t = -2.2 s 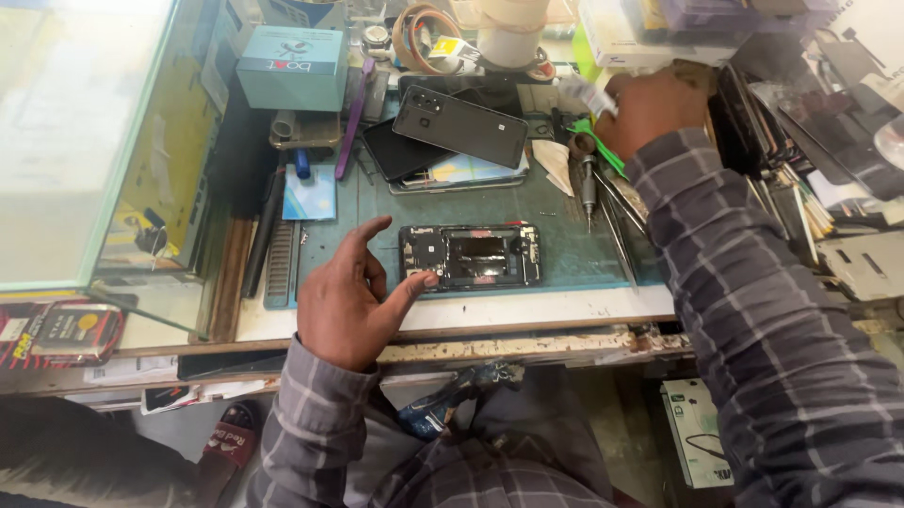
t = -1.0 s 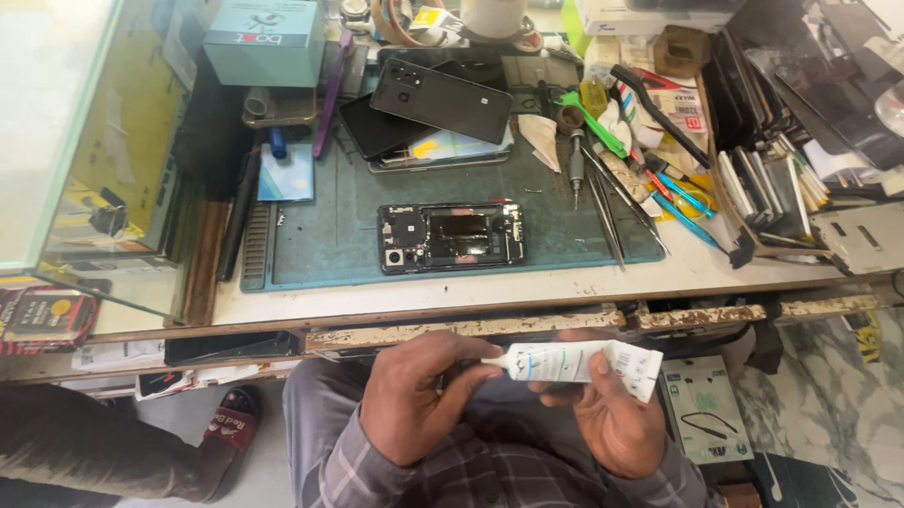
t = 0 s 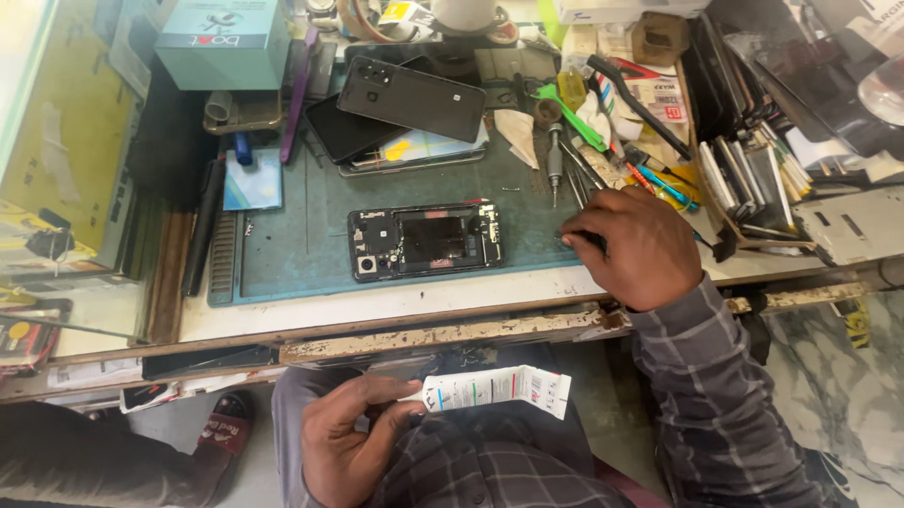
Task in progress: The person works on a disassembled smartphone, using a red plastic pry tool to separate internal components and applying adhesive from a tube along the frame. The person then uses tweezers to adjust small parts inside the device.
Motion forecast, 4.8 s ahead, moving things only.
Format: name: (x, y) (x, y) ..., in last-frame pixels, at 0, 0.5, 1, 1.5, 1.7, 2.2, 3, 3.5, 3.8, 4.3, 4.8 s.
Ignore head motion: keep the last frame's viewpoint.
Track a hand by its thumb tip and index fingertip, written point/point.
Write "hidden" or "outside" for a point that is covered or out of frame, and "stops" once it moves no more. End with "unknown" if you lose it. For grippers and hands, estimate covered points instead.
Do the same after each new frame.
white T-7000 adhesive tube: (494, 388) (489, 383) (490, 393) (497, 381) (494, 385) (496, 403) (482, 393) (530, 325) (574, 182) (531, 106) (514, 81)
small white tube cap with pin: (411, 399) (411, 396) (409, 401) (416, 411) (438, 429) (428, 420) (397, 407) (339, 358) (317, 260) (305, 224) hidden
left hand: (416, 403)/(410, 386) (415, 403)/(408, 386) (413, 405)/(406, 387) (420, 421)/(413, 401) (441, 440)/(434, 420) (433, 429)/(423, 418) (393, 413)/(378, 415) (318, 349)/(338, 370) (306, 267)/(322, 262) (305, 230)/(318, 216) (354, 221)/(339, 210)
right hand: (569, 240)/(569, 233) (567, 235)/(574, 227) (579, 296)/(562, 281) (548, 381)/(523, 337) (555, 410)/(541, 321) (529, 408)/(502, 384) (509, 398)/(497, 369) (556, 332)/(540, 306) (608, 209)/(576, 195) (579, 144)/(542, 135) (554, 102)/(528, 108)

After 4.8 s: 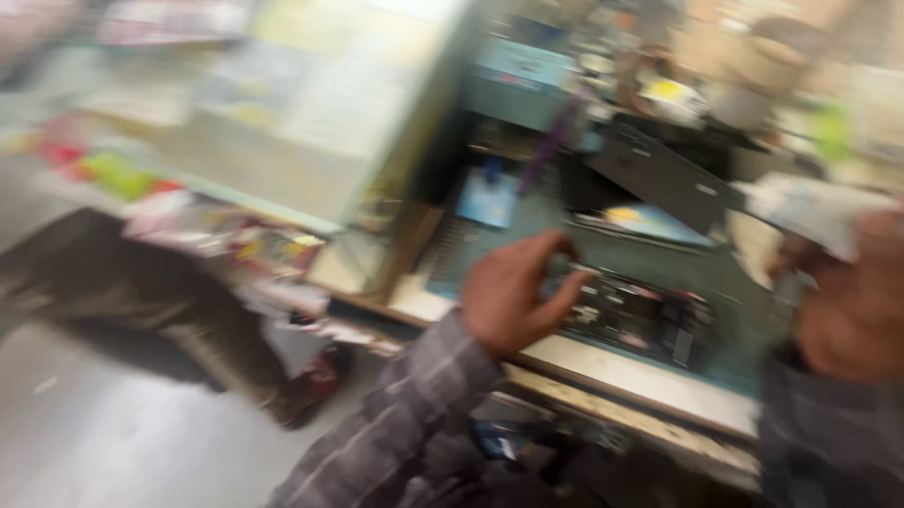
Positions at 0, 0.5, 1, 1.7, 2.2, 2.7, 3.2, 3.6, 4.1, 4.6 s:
white T-7000 adhesive tube: (816, 212) (752, 269) (730, 290) (713, 303) stops
left hand: (586, 278)/(572, 259) (602, 310)/(575, 256) (579, 302)/(569, 270) stops
right hand: (865, 255)/(814, 243) (765, 264)/(748, 266) (735, 283)/(733, 279) (710, 299)/(718, 285) (702, 298)/(710, 284) (699, 297)/(705, 286) (696, 297)/(704, 285) (703, 296)/(711, 286) (701, 297)/(706, 287) (705, 299)/(713, 288)

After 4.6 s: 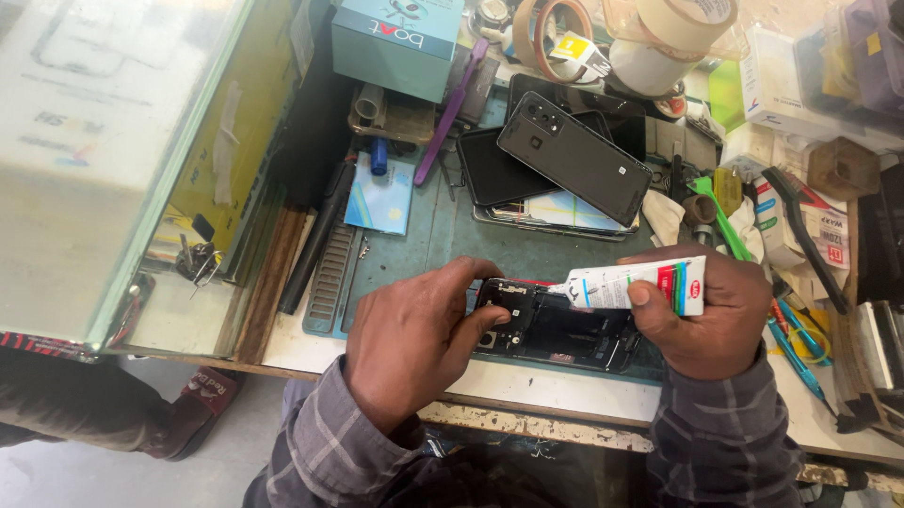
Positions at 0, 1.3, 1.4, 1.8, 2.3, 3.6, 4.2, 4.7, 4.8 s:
white T-7000 adhesive tube: (636, 286) (649, 287) (652, 287) (651, 287) (663, 285) (608, 259) (613, 254) (682, 243) (711, 233)
left hand: (504, 313)/(489, 278) (505, 314)/(491, 277) (504, 315)/(491, 278) (504, 316)/(492, 279) (505, 316)/(493, 276) (503, 310)/(484, 270) (539, 308)/(510, 247) (436, 234)/(416, 250) (369, 235)/(357, 272)
right hand: (635, 286)/(636, 267) (651, 282)/(650, 270) (652, 281)/(653, 270) (651, 283)/(653, 272) (669, 278)/(666, 273) (624, 265)/(604, 242) (633, 263)/(609, 236) (721, 256)/(679, 236) (759, 252)/(713, 231)

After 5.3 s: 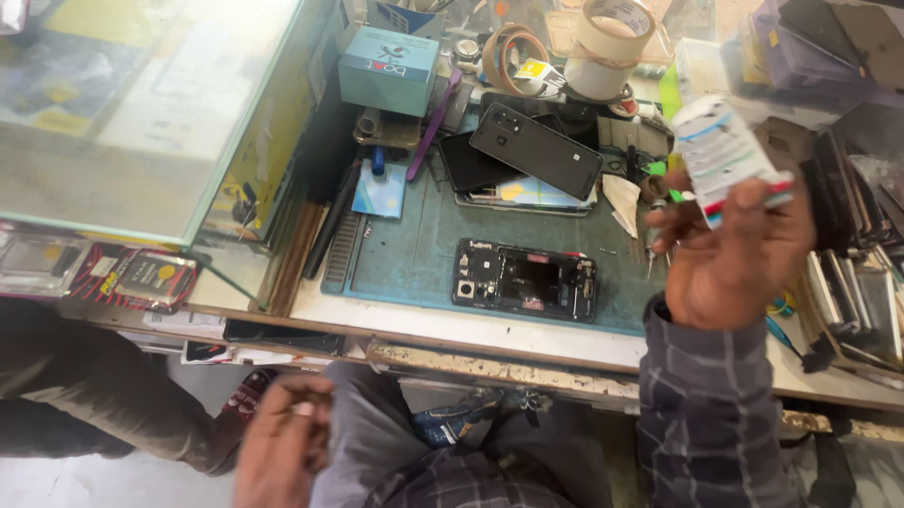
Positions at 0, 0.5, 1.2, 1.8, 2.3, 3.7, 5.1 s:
white T-7000 adhesive tube: (723, 158) (588, 430) (548, 450) (544, 449) (525, 463) (573, 446) (675, 191)
small white tube cap with pin: (304, 409) (429, 392) (476, 401) (474, 400) hidden (503, 428) (654, 155)
left hand: (314, 400)/(326, 380) (413, 372)/(441, 351) (465, 388)/(489, 353) (463, 387)/(487, 350) (491, 408)/(511, 364) (503, 449)/(492, 430) (452, 250)/(461, 231)
right hand: (753, 190)/(725, 166) (604, 446)/(596, 402) (561, 463)/(559, 426) (559, 461)/(557, 424) (537, 476)/(552, 437) (578, 461)/(566, 422) (524, 236)/(512, 229)

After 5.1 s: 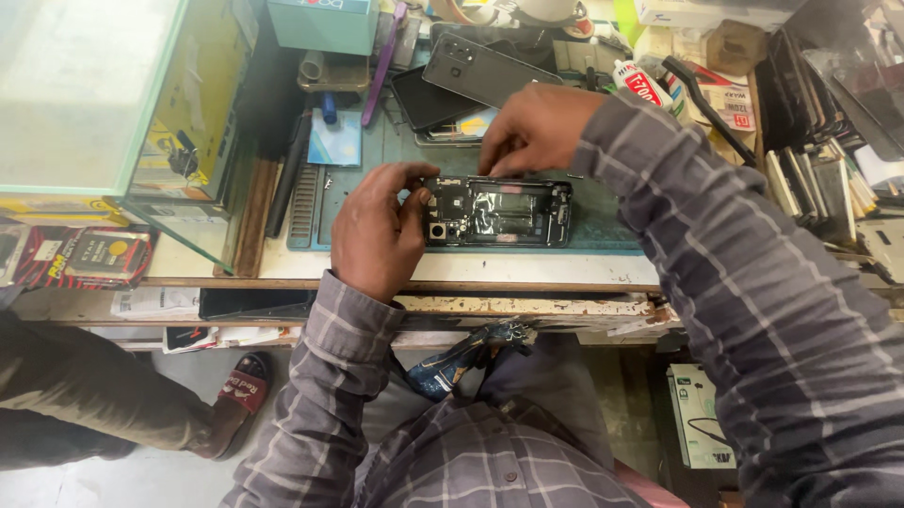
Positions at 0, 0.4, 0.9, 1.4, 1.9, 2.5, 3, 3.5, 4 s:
red plastic cutter / pry tool: hidden hidden (529, 110) (644, 288) (585, 368) (573, 370) (569, 370) (568, 371) (569, 364)
left hand: (422, 193)/(429, 172) (422, 196)/(427, 172) (423, 195)/(430, 175) (419, 194)/(426, 188) (431, 209)/(428, 172) (447, 239)/(430, 160) (344, 149)/(432, 163) (449, 241)/(438, 172) (444, 249)/(431, 177)
right hand: (496, 174)/(483, 170) (494, 181)/(480, 175) (528, 119)/(536, 93) (638, 304)/(651, 269) (580, 378)/(584, 348) (568, 379)/(570, 350) stops

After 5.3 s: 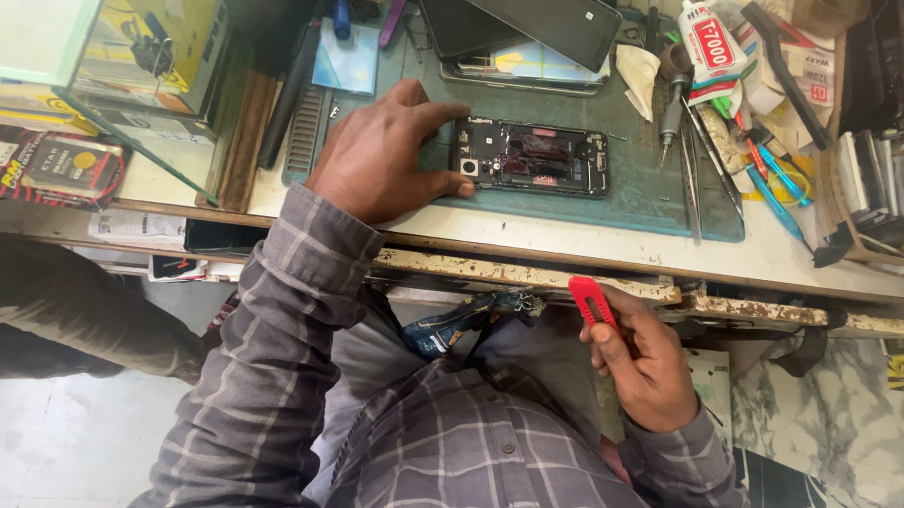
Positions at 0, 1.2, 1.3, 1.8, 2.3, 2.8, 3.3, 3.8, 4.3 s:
red plastic cutter / pry tool: (595, 313) (674, 281) (708, 275) (828, 217) (784, 142) (774, 123) stops
metal tweezers: (691, 185) (691, 185) (691, 185) (691, 185) (691, 185) (691, 185) (755, 167) (737, 223) (657, 223)
right hand: (600, 331)/(593, 290) (663, 307)/(672, 258) (697, 298)/(708, 251) (808, 242)/(846, 185) (763, 166)/(782, 139) (707, 183)/(712, 142) (751, 191)/(760, 153) (758, 195)/(757, 154) (627, 217)/(622, 189)

